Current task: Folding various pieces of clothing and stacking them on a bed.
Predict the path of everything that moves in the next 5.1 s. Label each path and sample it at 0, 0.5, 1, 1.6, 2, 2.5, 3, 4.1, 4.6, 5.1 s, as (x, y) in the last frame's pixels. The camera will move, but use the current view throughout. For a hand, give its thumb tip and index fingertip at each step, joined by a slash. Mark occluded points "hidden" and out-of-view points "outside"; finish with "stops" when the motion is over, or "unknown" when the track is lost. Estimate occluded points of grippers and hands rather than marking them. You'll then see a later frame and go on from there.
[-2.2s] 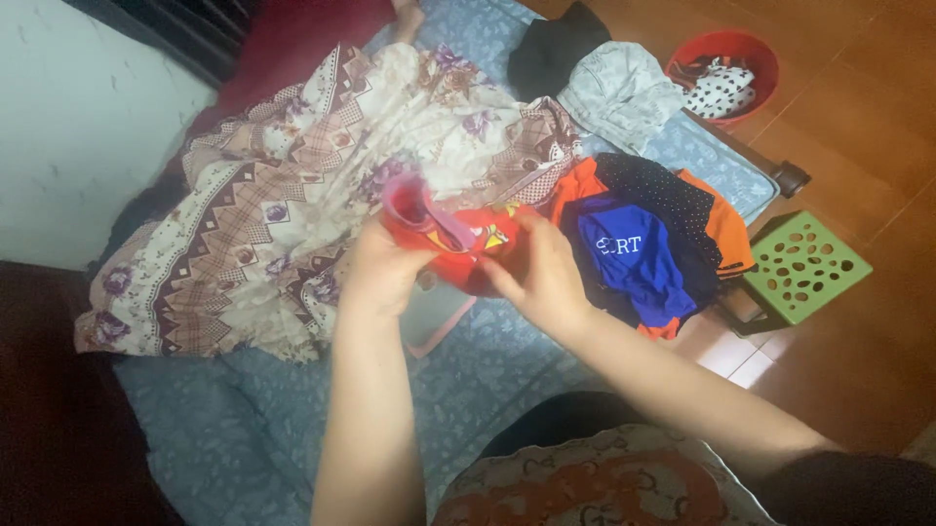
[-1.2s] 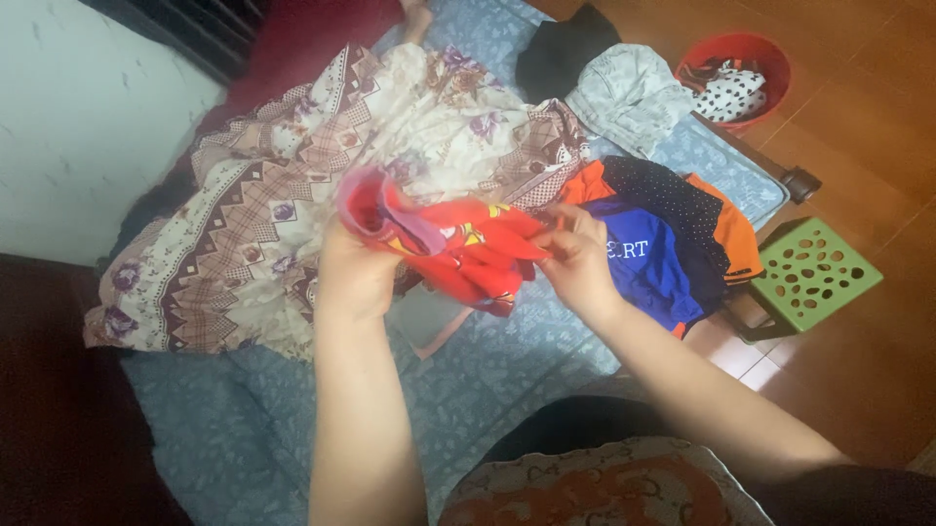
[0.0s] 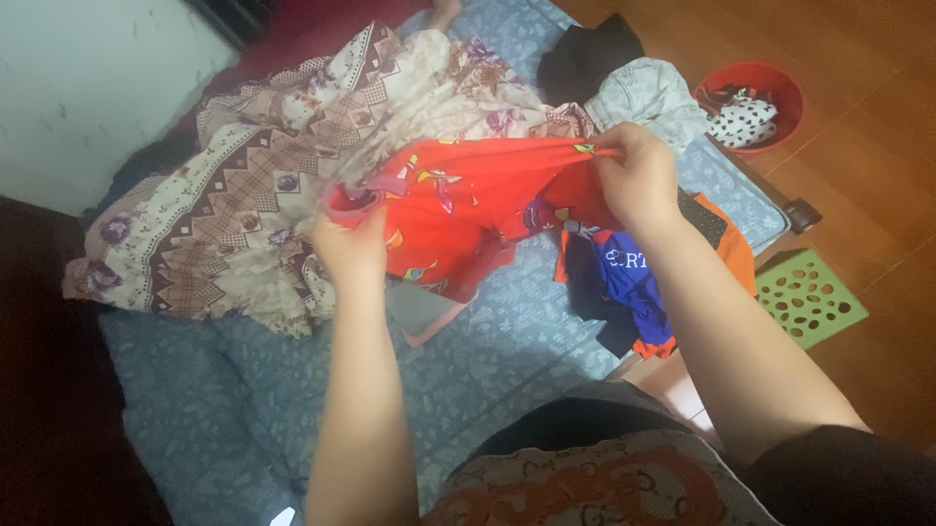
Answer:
red cartoon-print garment: (453, 202) (455, 165) (432, 104) (503, 252) (500, 249) (498, 239) (504, 252) (499, 259) (509, 282) (517, 295)
left hand: (382, 202)/(364, 185) (382, 147)/(354, 132) (347, 82)/(319, 64) (497, 354)/(497, 339) (518, 358)/(521, 349) (494, 310)/(488, 300) (499, 318)/(500, 327) (493, 314)/(482, 312) (507, 330)/(503, 331) (489, 308)/(495, 315)
right hand: (604, 158)/(600, 145) (605, 115)/(588, 82) (615, 40)/(616, 19) (614, 279)/(604, 268) (547, 334)/(547, 333) (530, 297)/(521, 283) (531, 293)/(544, 278) (554, 285)/(560, 280) (545, 317)/(547, 317) (549, 284)/(555, 289)

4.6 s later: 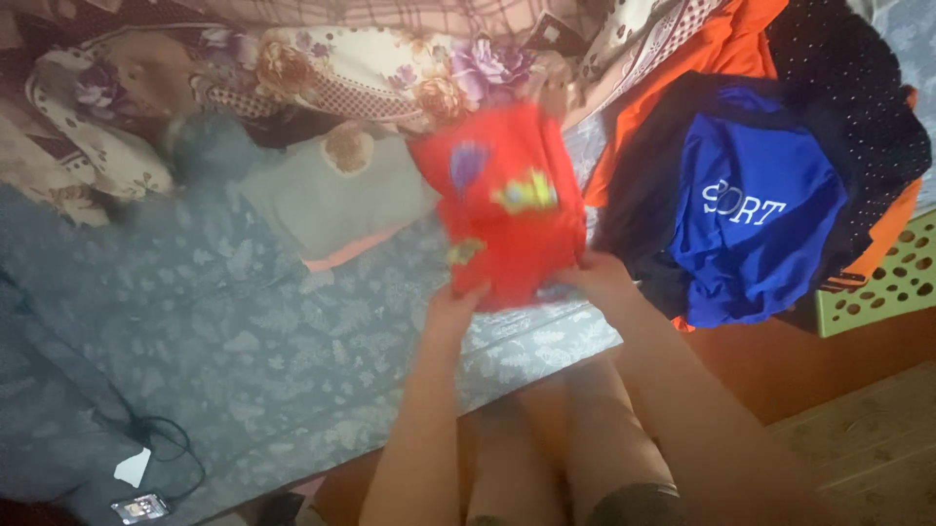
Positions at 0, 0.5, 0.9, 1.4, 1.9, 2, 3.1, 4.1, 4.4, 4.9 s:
red cartoon-print garment: (505, 205) (514, 233) (505, 241) (359, 194) (312, 158) (315, 156) (344, 204) stops
blue and black SPORT shirt: (739, 205) (739, 205) (739, 205) (739, 205) (739, 205) (739, 205) (706, 216) outside outside outside
left hand: (483, 284)/(473, 273) (458, 239)/(464, 245) (489, 242)/(460, 222) (357, 224)/(323, 201) (375, 216)/(322, 180) (376, 218)/(327, 180) (671, 245)/(667, 213) outside outside outside
right hand: (554, 273)/(553, 268) (574, 214)/(575, 215) (529, 233)/(543, 221) (420, 200)/(448, 155) (392, 223)/(371, 163) (396, 221)/(376, 165) (758, 185)/(799, 167) outside outside unknown

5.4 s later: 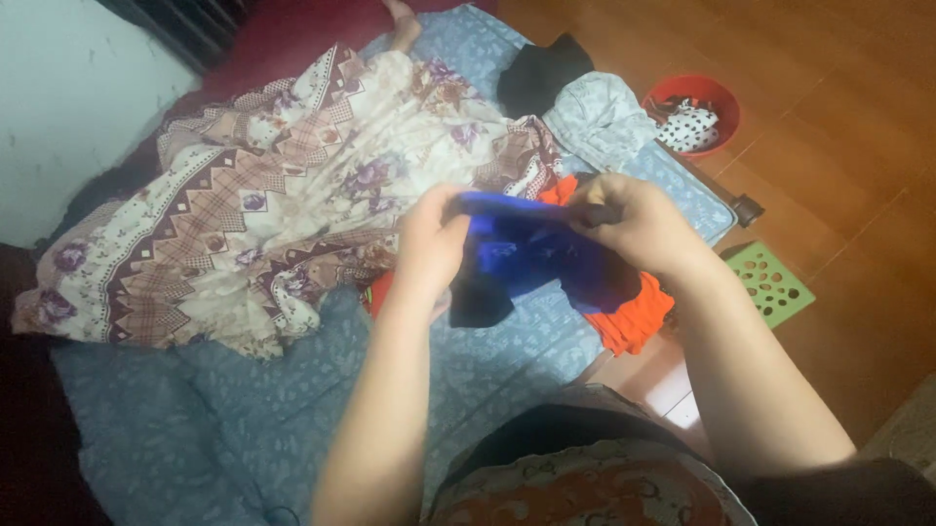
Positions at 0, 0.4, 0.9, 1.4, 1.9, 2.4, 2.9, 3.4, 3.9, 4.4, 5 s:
blue and black SPORT shirt: (526, 256) (528, 278) (528, 265) (528, 238) (504, 225) (513, 207) (512, 220) (483, 209) (453, 178) (448, 178) (427, 190)
left hand: (465, 220)/(473, 197) (461, 228)/(468, 202) (428, 221)/(432, 199) (428, 196)/(439, 178) (403, 199)/(403, 179) (463, 161)/(439, 164) (491, 190)/(470, 138) (489, 171)/(485, 152) (443, 123)/(437, 99) (436, 130)/(434, 103) (356, 140)/(350, 140)
right hand: (581, 228)/(591, 220) (566, 239)/(592, 222) (605, 192)/(616, 193) (592, 227)/(582, 197) (611, 168)/(599, 157) (559, 141)/(568, 160) (530, 211)/(516, 191) (521, 242)/(522, 191) (538, 208)/(532, 210) (508, 229)/(522, 228) (561, 163)/(565, 139)

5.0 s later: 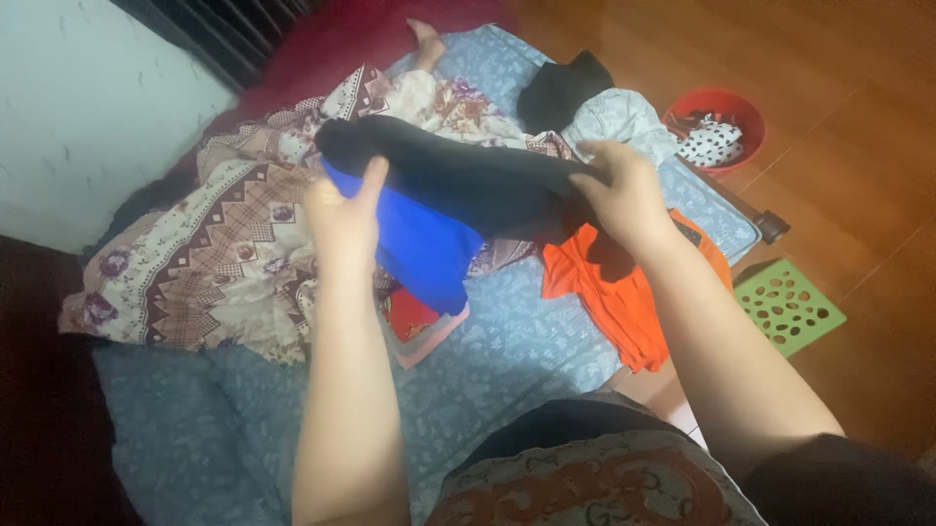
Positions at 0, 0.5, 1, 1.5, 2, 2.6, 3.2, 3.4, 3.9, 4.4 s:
blue and black SPORT shirt: (446, 205) (459, 216) (492, 241) (502, 231) (486, 258) (510, 258) (516, 266) (506, 271) (509, 257) (504, 250)
left hand: (380, 159)/(375, 159) (391, 171)/(387, 166) (469, 221)/(462, 209) (449, 140)/(467, 130) (431, 165)/(429, 178) (468, 241)/(435, 208) (502, 274)/(485, 254) (494, 272)/(482, 256) (487, 274)/(478, 261) (497, 281)/(492, 262)
right hand: (576, 180)/(580, 157) (587, 170)/(586, 163) (602, 161)/(592, 150) (571, 174)/(535, 189) (523, 237)/(510, 235) (527, 197)/(515, 203) (520, 219)/(521, 208) (516, 273)/(527, 175) (511, 243)/(507, 224) (538, 267)/(532, 253)

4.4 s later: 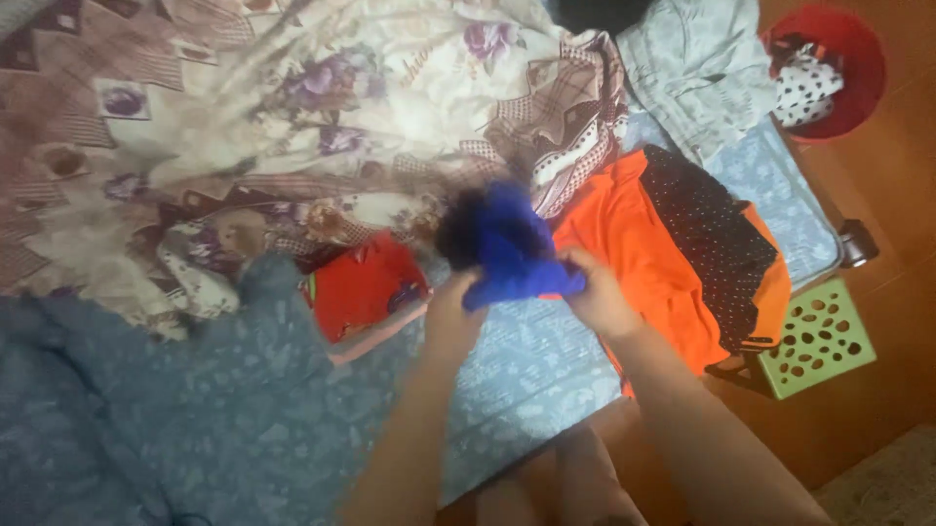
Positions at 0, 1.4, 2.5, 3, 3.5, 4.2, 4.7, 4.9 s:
blue and black SPORT shirt: (505, 251) (489, 293) (473, 311) stops
bright orange shirt: (632, 256) (624, 252) (611, 339) (621, 375) (699, 465) outside outside outside
left hand: (485, 299)/(481, 269) (521, 306)/(494, 277) (612, 321)/(631, 336) (693, 459)/(676, 426) (644, 516)/(623, 427) outside/(580, 499) outside outside
right hand: (553, 285)/(549, 265) (610, 250)/(640, 233) (667, 375)/(650, 355) (684, 442)/(711, 422) outside outside outside outside

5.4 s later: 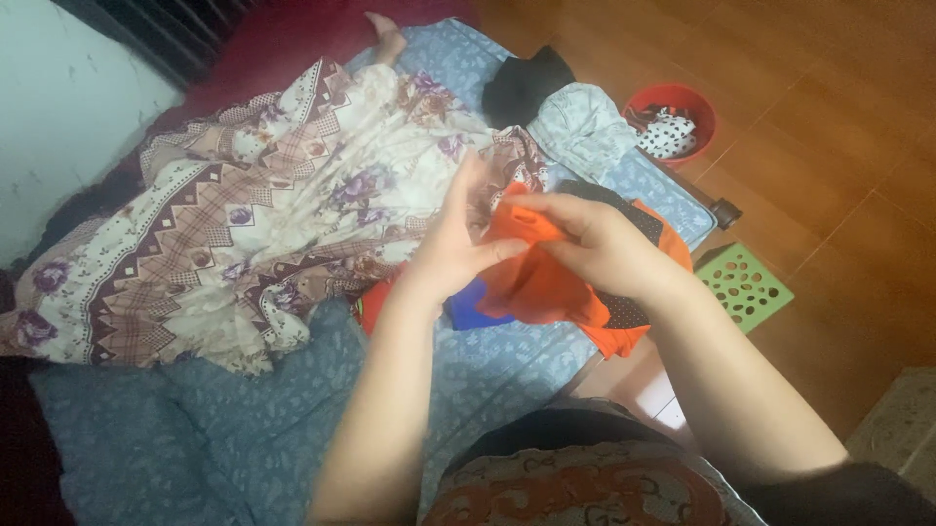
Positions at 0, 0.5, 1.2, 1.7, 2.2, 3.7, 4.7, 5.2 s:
bright orange shirt: (535, 267) (528, 262) (490, 227) (485, 263) (486, 240) (490, 288) stops
left hand: (519, 236)/(470, 156) (517, 227)/(508, 214) (455, 207)/(461, 201) (449, 190)/(467, 185) (393, 233)/(442, 221) (479, 339)/(473, 343) (462, 309)/(465, 313) (474, 294)/(462, 299)
right hand: (546, 242)/(516, 202) (553, 261)/(554, 217) (593, 186)/(590, 173) (521, 256)/(508, 235) (513, 220)/(501, 217) (521, 312)/(524, 316) (509, 285)/(512, 293) (500, 287)/(509, 281)

